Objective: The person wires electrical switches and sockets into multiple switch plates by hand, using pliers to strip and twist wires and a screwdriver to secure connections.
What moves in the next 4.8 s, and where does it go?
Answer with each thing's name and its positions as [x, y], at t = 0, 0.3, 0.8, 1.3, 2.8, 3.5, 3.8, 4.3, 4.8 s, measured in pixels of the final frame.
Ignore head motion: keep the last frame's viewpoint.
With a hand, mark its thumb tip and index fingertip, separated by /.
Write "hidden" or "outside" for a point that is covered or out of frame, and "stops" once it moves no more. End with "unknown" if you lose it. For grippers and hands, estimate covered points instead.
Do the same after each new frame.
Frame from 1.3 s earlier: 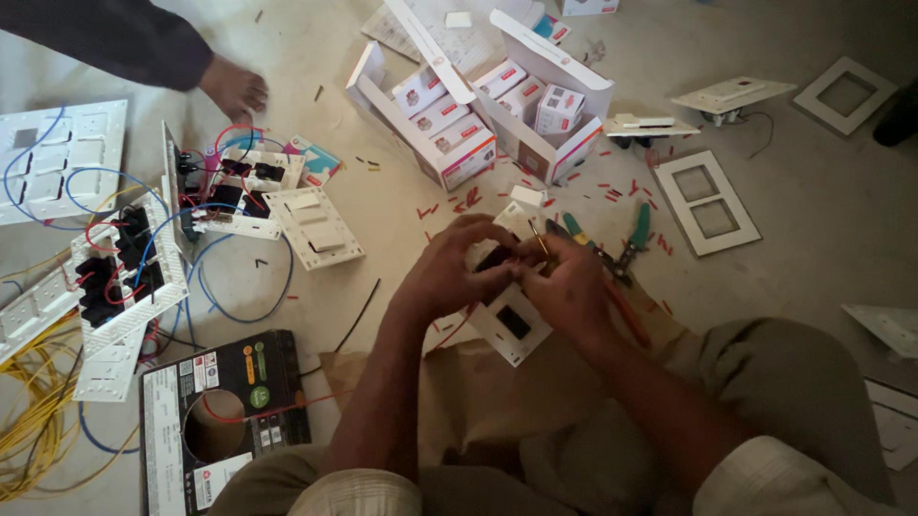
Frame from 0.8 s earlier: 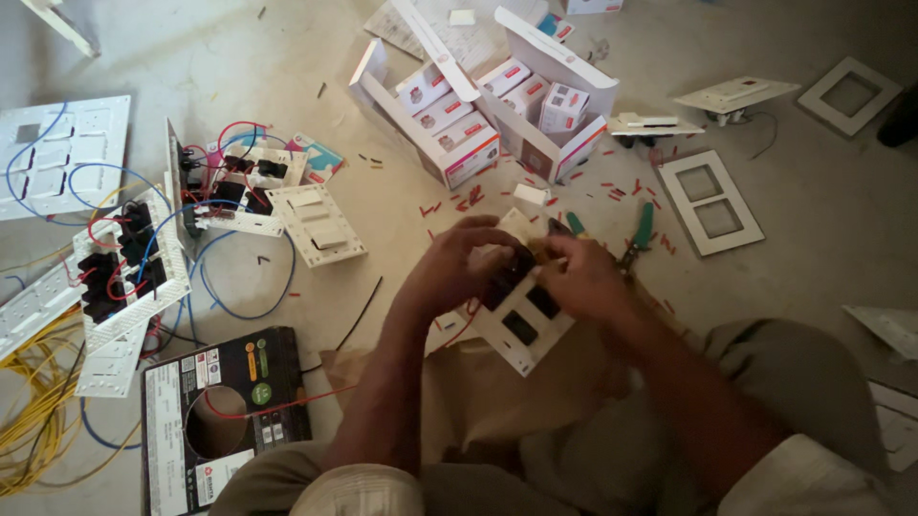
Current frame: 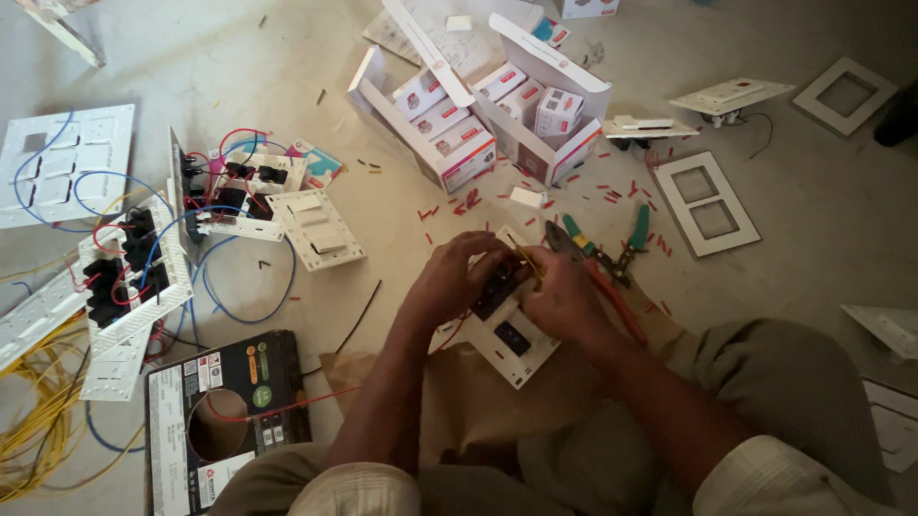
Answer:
white switch plate with black modules: [508, 308] [506, 307] [500, 303] [494, 286] [490, 273] [497, 265] stops
thin yellow screwdriver: [528, 262] [530, 261] [541, 261] [541, 269] [531, 276] [552, 244] [549, 246] [551, 250] [555, 257]
long red wire: [438, 348] [436, 348] [432, 349] [429, 350] [365, 383] [377, 371] [360, 370] [355, 368] [340, 378]
left hand: [499, 258]/[504, 251] [497, 259]/[500, 253] [491, 290]/[494, 252] [487, 274]/[490, 236] [491, 270]/[492, 229] [513, 260]/[510, 218] [509, 287]/[500, 209] [496, 265]/[496, 207] [493, 261]/[496, 208]
right hand: [521, 285]/[516, 255] [521, 280]/[512, 257] [539, 280]/[530, 250] [527, 281]/[530, 259] [516, 280]/[524, 274] [511, 261]/[515, 253] [518, 264]/[516, 253] [517, 261]/[513, 255] [515, 262]/[517, 260]

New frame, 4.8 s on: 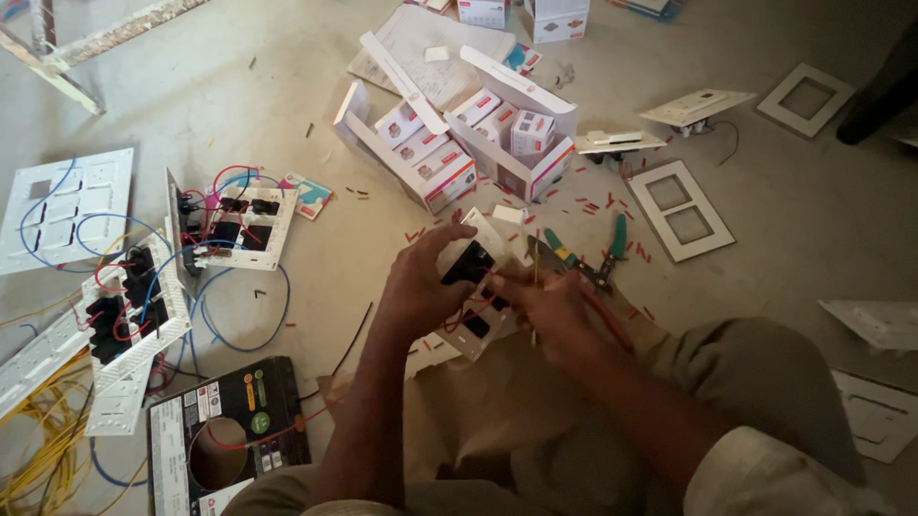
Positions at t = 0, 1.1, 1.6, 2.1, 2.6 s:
left hand: [471, 283]/[471, 231] [477, 283]/[472, 238] [475, 285]/[475, 243] [477, 287]/[474, 245] [485, 286]/[483, 261]

